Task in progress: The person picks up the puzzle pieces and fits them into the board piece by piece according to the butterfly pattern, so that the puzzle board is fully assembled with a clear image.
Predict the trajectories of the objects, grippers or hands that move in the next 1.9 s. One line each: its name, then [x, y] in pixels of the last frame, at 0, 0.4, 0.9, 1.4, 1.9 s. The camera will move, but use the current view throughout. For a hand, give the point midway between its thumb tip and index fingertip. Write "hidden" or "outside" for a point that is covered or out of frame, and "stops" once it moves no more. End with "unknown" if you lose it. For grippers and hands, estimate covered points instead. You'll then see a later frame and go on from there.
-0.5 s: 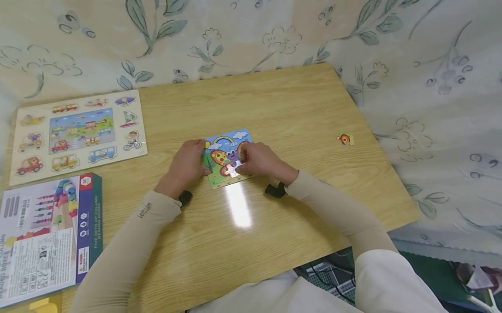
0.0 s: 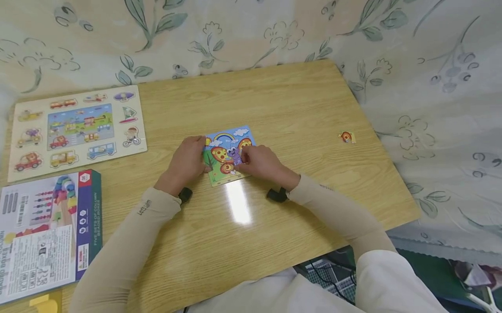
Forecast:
orange wing puzzle piece: [347, 137] [347, 137] [346, 136] [305, 137] hidden

